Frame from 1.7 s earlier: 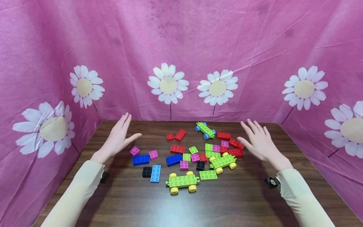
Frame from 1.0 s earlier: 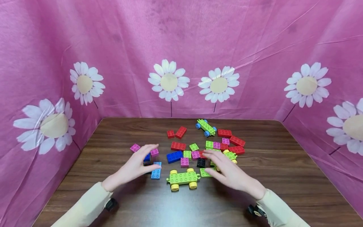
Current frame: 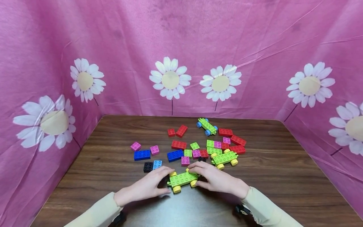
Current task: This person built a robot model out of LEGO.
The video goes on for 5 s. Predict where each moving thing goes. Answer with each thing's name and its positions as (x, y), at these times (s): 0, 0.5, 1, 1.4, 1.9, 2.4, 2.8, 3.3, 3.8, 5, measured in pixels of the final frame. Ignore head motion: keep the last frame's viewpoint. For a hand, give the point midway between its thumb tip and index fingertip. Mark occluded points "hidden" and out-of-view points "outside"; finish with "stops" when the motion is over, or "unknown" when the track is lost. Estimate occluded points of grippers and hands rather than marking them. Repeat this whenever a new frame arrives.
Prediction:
pink square brick: (185, 161) (185, 161) (185, 161) (185, 161) (186, 163) (190, 166) (190, 166) (191, 164) (188, 167) (183, 176)
left hand: (176, 184) (177, 192) (178, 199) (178, 201) (178, 200) stops
right hand: (194, 181) (192, 179) (190, 176) (192, 166) (192, 168) (194, 171) (195, 172) (195, 169) (193, 173) (185, 180)

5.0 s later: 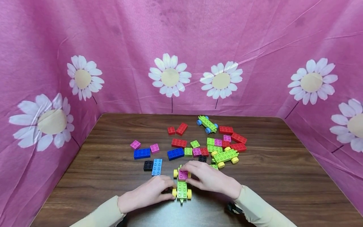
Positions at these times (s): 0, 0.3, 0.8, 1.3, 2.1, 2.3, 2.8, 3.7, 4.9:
lime green rectangular plate: (214, 168) (214, 168) (214, 168) (214, 168) (214, 168) (214, 168) (214, 168) (214, 168) (208, 173)
right hand: (186, 179) (185, 179) (186, 180) (185, 180) (186, 180) (186, 180) (186, 180) (186, 180) (209, 177)

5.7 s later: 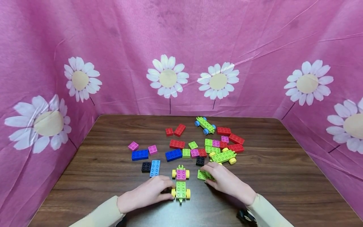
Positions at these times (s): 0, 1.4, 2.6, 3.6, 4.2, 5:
lime green rectangular plate: (206, 175) (192, 172) (184, 174) (182, 177) stops
right hand: (206, 179) (191, 175) (183, 177) stops

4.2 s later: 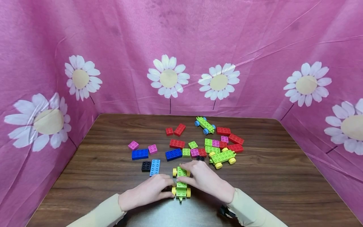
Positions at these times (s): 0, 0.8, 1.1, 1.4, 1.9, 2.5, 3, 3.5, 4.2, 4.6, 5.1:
red square brick: (202, 153) (202, 153) (202, 153) (202, 153) (203, 152) (204, 152) (196, 156) (185, 168) (183, 169) stops
right hand: (181, 175) (181, 175) (181, 176) (189, 166) (206, 154) (207, 154) (198, 158) (187, 171) stops

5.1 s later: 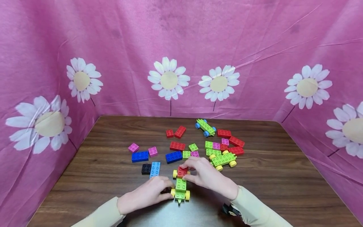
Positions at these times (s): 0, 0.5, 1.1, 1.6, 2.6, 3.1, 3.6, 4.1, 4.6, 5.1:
green wheeled base with yellow wheels: (181, 185) (174, 181) (162, 170) (160, 164) stops
green wheeled base with yellow wheels: (223, 160) (223, 160) (223, 160) (223, 161) (202, 181) (184, 188) stops
lime green rectangular plate: (181, 181) (173, 175) (160, 164) (158, 159) stops
red square brick: (182, 172) (178, 169) (165, 163) (163, 156) stops
pink square brick: (195, 154) (195, 154) (195, 154) (195, 154) (195, 154) (195, 154) (195, 154) (196, 156) (200, 156) (201, 157)
left hand: (178, 195) (178, 179) (162, 168) (159, 162) (170, 171) (178, 186) (178, 189) (178, 191) stops
right hand: (184, 175) (182, 174) (208, 160) (229, 161) (208, 183) (190, 191) (195, 164) (201, 158) (204, 160) (205, 161)

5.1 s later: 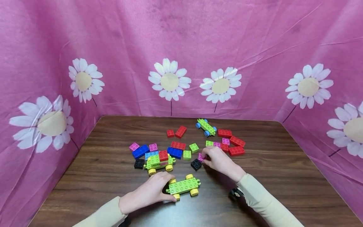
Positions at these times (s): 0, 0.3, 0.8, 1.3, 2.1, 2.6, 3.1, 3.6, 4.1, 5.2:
pink square brick: (202, 157) (203, 155) (191, 175) (188, 181) stops
right hand: (206, 161) (206, 160) (195, 181) (190, 185) (189, 185) (188, 186) (188, 186) (204, 164) (220, 158) (220, 157)

